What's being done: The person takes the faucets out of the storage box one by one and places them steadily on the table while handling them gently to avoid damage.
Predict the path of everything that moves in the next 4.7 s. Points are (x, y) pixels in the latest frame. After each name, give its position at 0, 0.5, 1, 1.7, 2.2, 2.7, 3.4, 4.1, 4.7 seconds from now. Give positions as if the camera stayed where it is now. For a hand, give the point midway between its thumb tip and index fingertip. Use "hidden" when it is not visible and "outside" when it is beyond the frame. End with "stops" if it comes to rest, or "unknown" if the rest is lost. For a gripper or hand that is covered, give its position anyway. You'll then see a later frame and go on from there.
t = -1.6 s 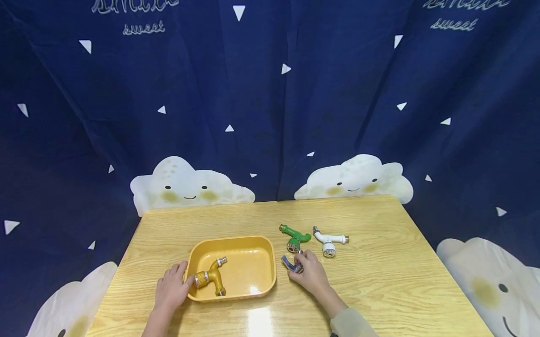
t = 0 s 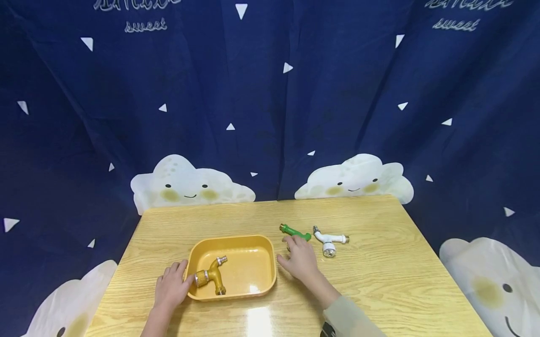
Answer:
yellow faucet: (212, 275) (212, 275) (212, 275) (212, 276) (212, 275) (214, 274) (226, 273) (234, 271) (236, 264)
right hand: (282, 247) (250, 251) (227, 267) (213, 277) (211, 283) (215, 281) (226, 275) (234, 271) (235, 263)

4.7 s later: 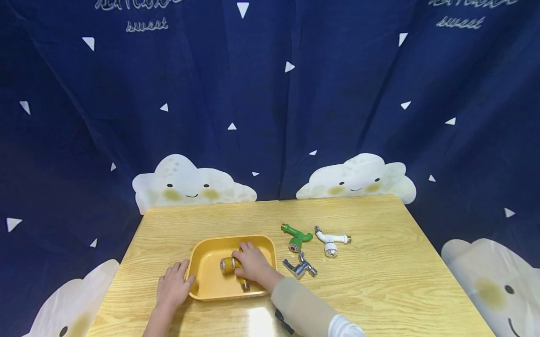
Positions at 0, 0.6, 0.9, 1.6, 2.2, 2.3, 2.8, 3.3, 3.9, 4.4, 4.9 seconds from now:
yellow faucet: (237, 264) (242, 251) (250, 247) (286, 244) (310, 246) (315, 248) (330, 256) (333, 263) stops
right hand: (237, 263) (242, 250) (250, 245) (284, 242) (309, 245) (313, 246) (329, 254) (333, 260) (333, 263) stops

